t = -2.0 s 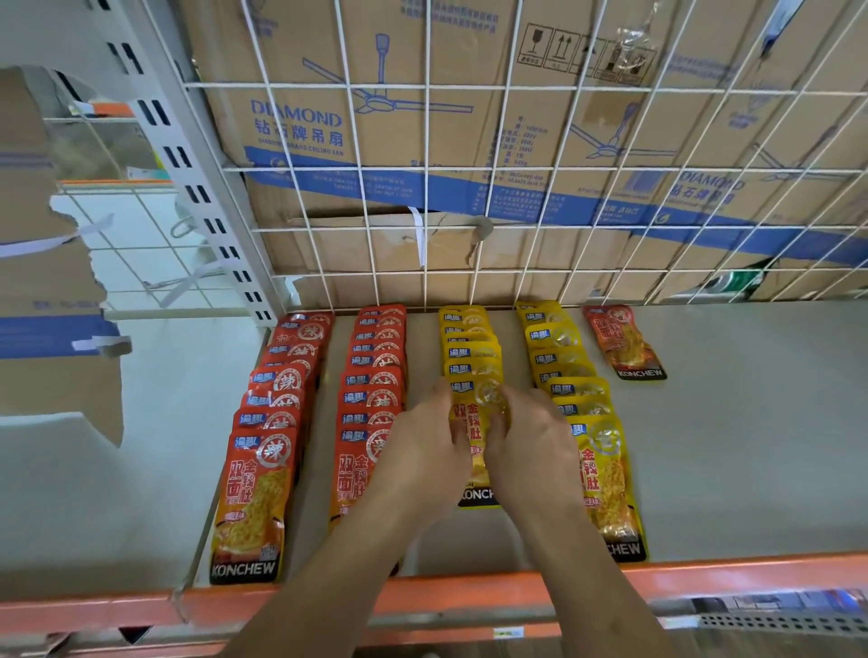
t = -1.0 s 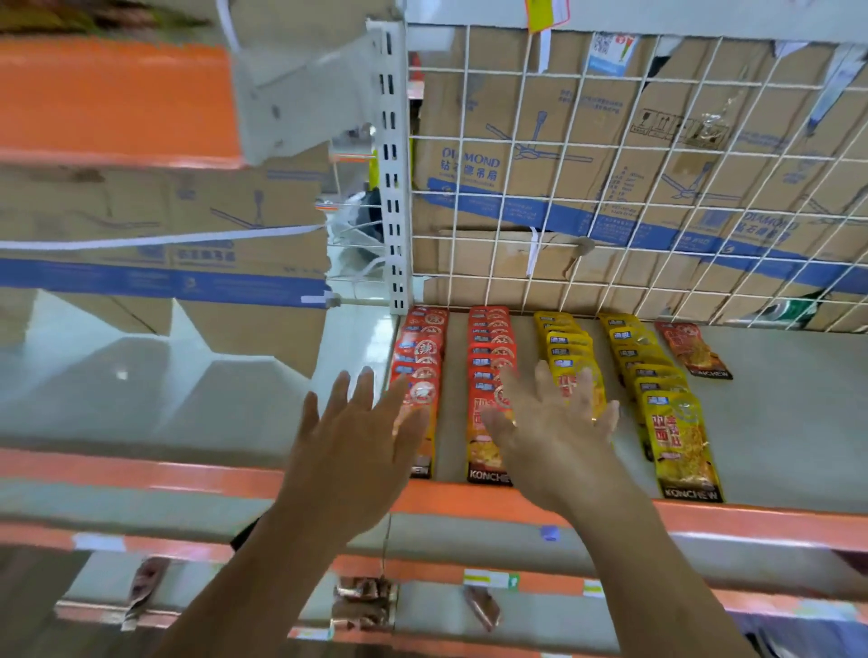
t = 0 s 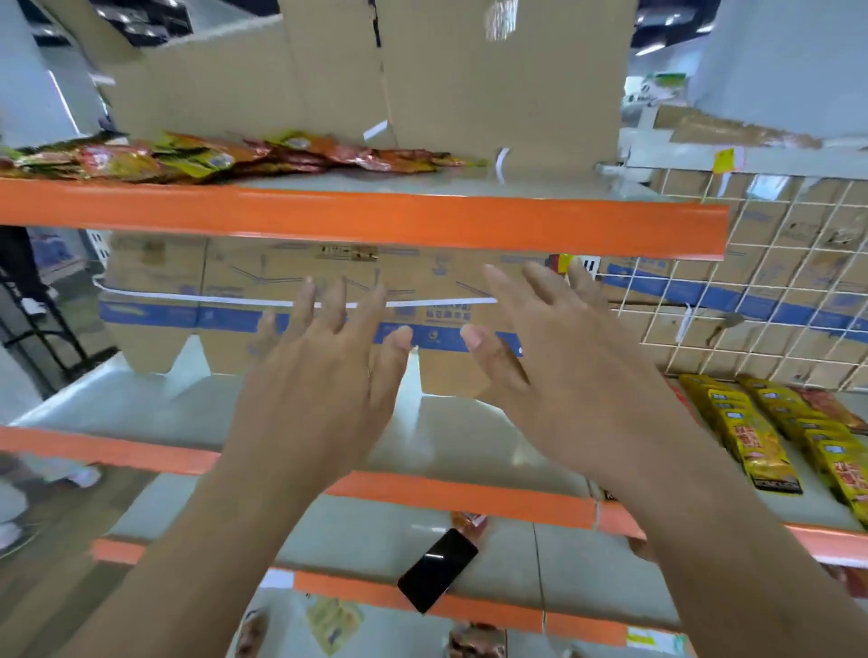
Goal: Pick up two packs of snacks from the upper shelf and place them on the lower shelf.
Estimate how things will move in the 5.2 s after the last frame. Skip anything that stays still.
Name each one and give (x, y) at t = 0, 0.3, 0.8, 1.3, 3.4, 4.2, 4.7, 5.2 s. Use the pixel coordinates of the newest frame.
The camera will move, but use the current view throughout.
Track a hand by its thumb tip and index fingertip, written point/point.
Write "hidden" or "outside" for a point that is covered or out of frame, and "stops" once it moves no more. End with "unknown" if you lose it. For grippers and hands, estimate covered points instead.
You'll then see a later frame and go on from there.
red and yellow snack pack: (325, 148) (325, 148) (325, 148) (320, 145) (334, 223) (456, 441) (595, 501) (686, 513)
red and yellow snack pack: hidden hidden hidden hidden (231, 217) (380, 427) (516, 482) (587, 487)
left hand: (401, 330)/(376, 291) (319, 230)/(308, 191) (271, 141)/(258, 101) (282, 156)/(281, 154) (226, 202)/(229, 177) (376, 420)/(380, 387) (523, 461)/(531, 461) (602, 464)/(620, 473)
right hand: (470, 305)/(477, 259) (396, 207)/(412, 184) (325, 144)/(352, 153) (342, 179)/(368, 187) (315, 223)/(302, 201) (457, 463)/(463, 411) (630, 498)/(610, 468) (722, 517)/(696, 496)

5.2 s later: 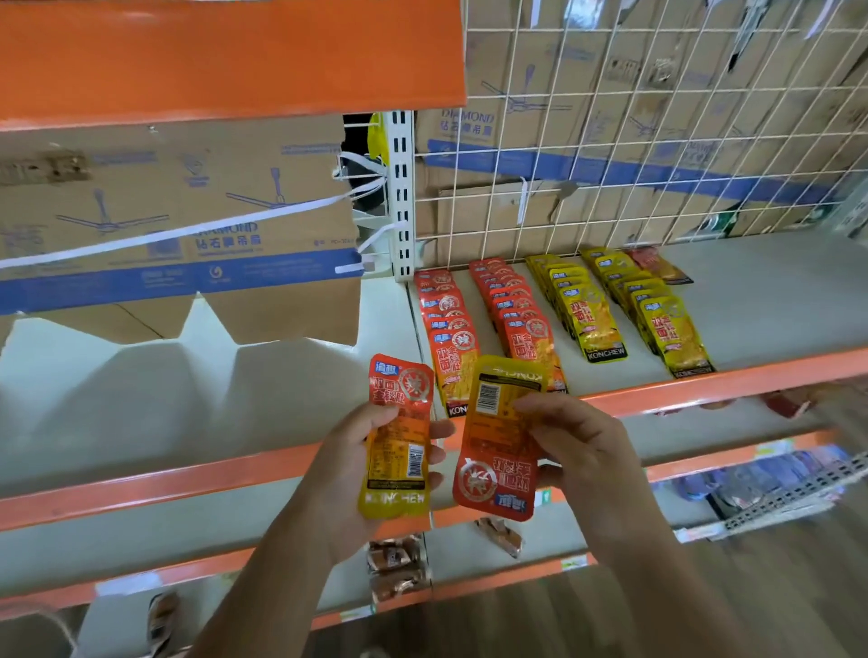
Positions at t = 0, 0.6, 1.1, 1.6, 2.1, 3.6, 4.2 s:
red and yellow snack pack: (500, 438) (527, 375) (578, 352) (642, 317) (631, 296) (668, 272) (669, 272)
red and yellow snack pack: (397, 437) (447, 370) (510, 333) (584, 310) (594, 298) (647, 267) (647, 261)
left hand: (407, 409)/(438, 406) (451, 336)/(464, 355) (512, 319)/(518, 308) (574, 304)/(584, 291) (587, 291)/(590, 283) (643, 256)/(635, 251) (643, 249)/(636, 247)
right hand: (541, 426)/(511, 415) (557, 368)/(536, 352) (604, 365)/(592, 333) (660, 310)/(662, 313) (652, 291)/(646, 299) (676, 263)/(676, 267) (678, 264)/(679, 270)

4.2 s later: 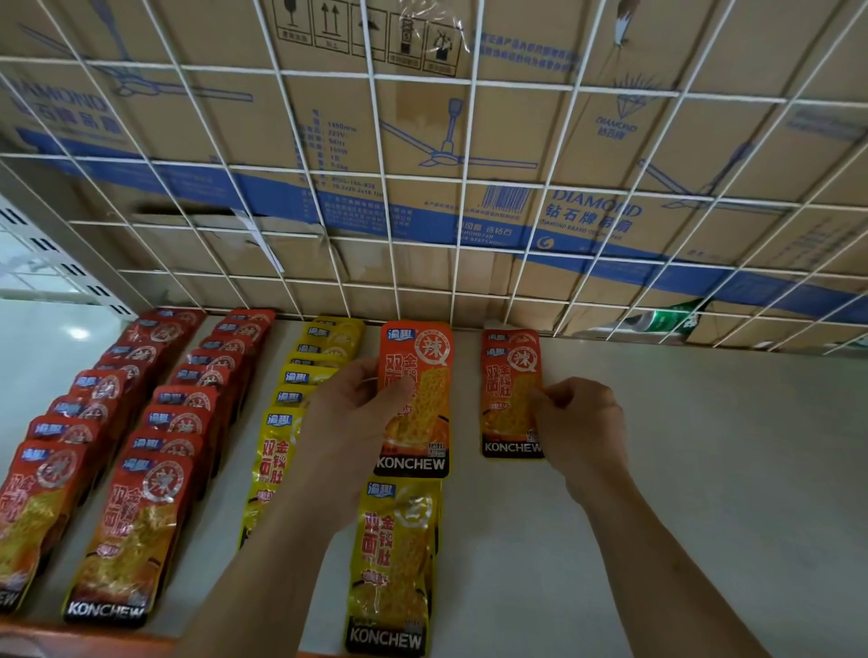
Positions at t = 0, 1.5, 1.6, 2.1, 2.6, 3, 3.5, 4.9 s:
red and yellow snack pack: (513, 399) (518, 347) (518, 347) (518, 347) (518, 347) (518, 347) (518, 347) hidden
red and yellow snack pack: (414, 399) (533, 414) (531, 413) (532, 410) (530, 416) (530, 417) (527, 419) outside
left hand: (410, 377)/(411, 366) (516, 394)/(503, 386) (510, 397)/(497, 388) (502, 393)/(493, 378) (506, 392)/(493, 388) (506, 387)/(490, 378) (508, 392)/(486, 377) outside
right hand: (537, 387)/(532, 399) (541, 388)/(538, 360) (540, 389)/(536, 360) (538, 386)/(533, 359) (534, 391)/(532, 369) (533, 394)/(530, 371) (528, 391)/(531, 372) outside

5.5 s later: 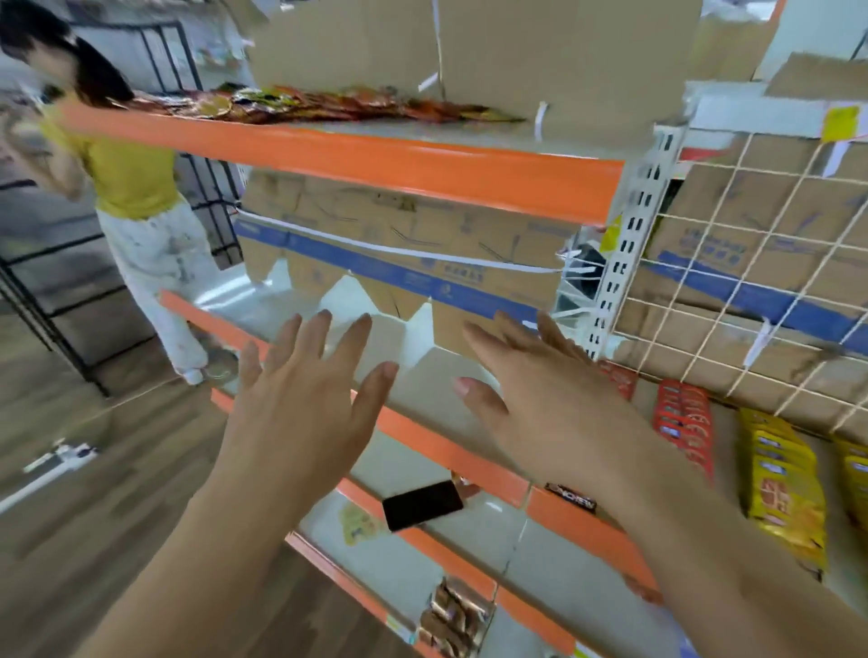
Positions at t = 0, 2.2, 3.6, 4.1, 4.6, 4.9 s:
red and yellow snack pack: hidden (337, 99) (305, 81) (259, 41) (255, 204) (351, 354)
red and yellow snack pack: hidden (291, 101) hidden hidden (239, 243) (295, 319)
left hand: (390, 355)/(364, 307) (289, 89)/(302, 98) unknown
right hand: (458, 372)/(461, 310) (342, 118)/(358, 127) (292, 75)/(300, 64) (263, 39)/(251, 30) (242, 218)/(261, 197) (359, 350)/(354, 339)

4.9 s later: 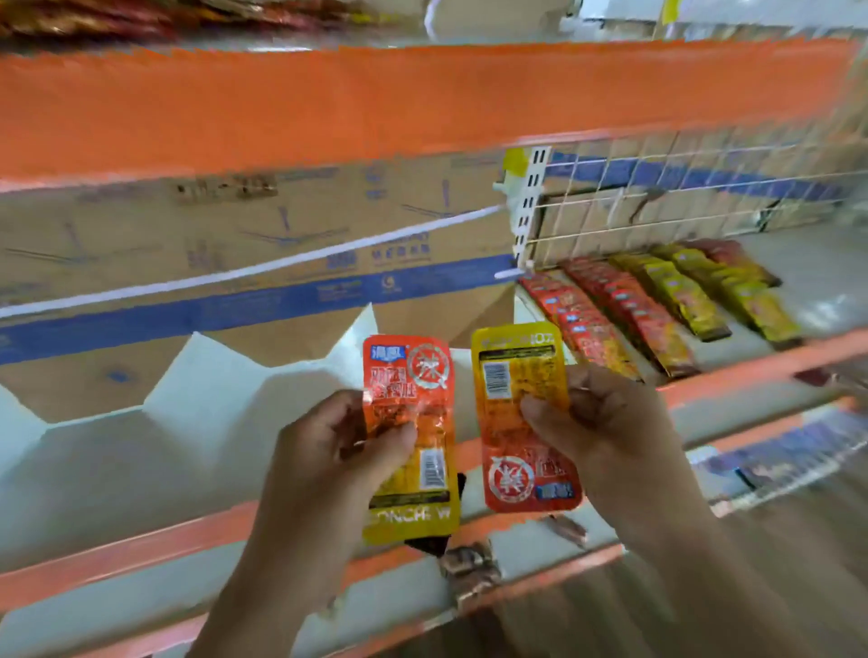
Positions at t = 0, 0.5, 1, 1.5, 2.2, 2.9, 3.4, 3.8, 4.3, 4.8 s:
red and yellow snack pack: (525, 417) (700, 442) (810, 409) (793, 340) (784, 287) (796, 268) (799, 253) (817, 246) (798, 279) (764, 269)
red and yellow snack pack: (411, 437) (620, 448) (760, 422) (770, 335) (742, 293) (769, 283) (763, 278) (786, 264) (788, 261) (765, 253)
left hand: (418, 439)/(423, 404) (621, 442)/(621, 425) (757, 418)/(764, 402) (785, 334)/(768, 319) (738, 291)/(736, 274) (768, 283)/(771, 281) (782, 283)/(759, 282) (810, 271)/(780, 268) (809, 270)/(789, 261) (774, 254)/(767, 250)
right hand: (521, 404)/(516, 395) (703, 447)/(697, 424) (801, 408)/(804, 385) (786, 341)/(797, 308) (777, 292)/(788, 261) (805, 278)/(796, 253) (793, 265)/(804, 253) (814, 247)/(823, 252) (793, 280)/(795, 273) (763, 264)/(763, 259)

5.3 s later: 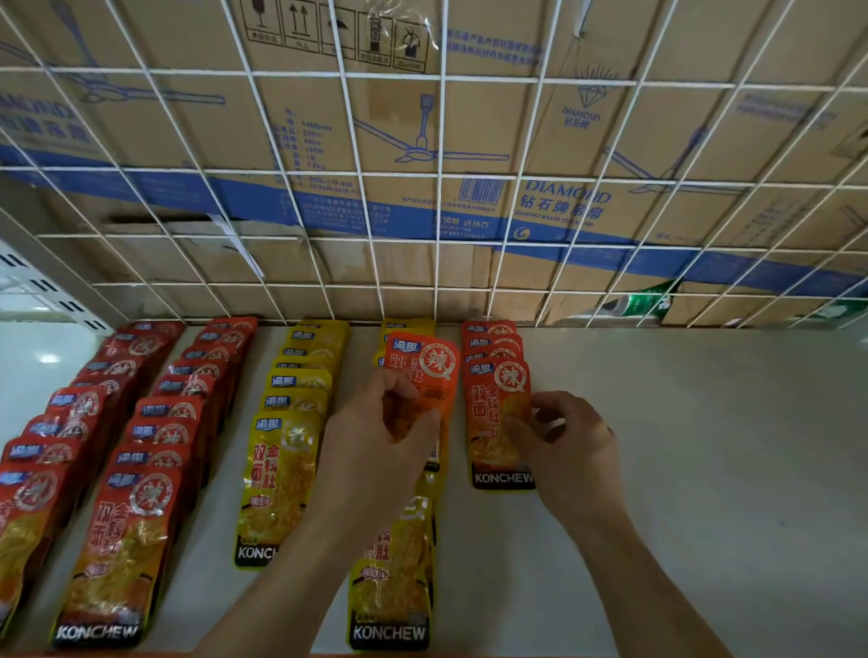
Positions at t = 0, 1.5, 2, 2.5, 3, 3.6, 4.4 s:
red and yellow snack pack: (499, 423) hidden hidden (500, 378) (500, 378) (500, 378) hidden
red and yellow snack pack: (418, 400) (505, 448) (511, 458) (510, 462) (508, 460) (507, 457) (495, 469)
left hand: (436, 406)/(423, 403) (489, 433)/(486, 374) (489, 444)/(504, 419) (500, 439)/(498, 433) (497, 439)/(488, 444) (494, 425)/(490, 421) (238, 515)/(226, 461)
right hand: (509, 413)/(521, 398) (529, 434)/(515, 431) (527, 458)/(499, 455) (523, 439)/(520, 421) (529, 438)/(521, 409) (530, 432)/(529, 399) (317, 472)/(332, 387)

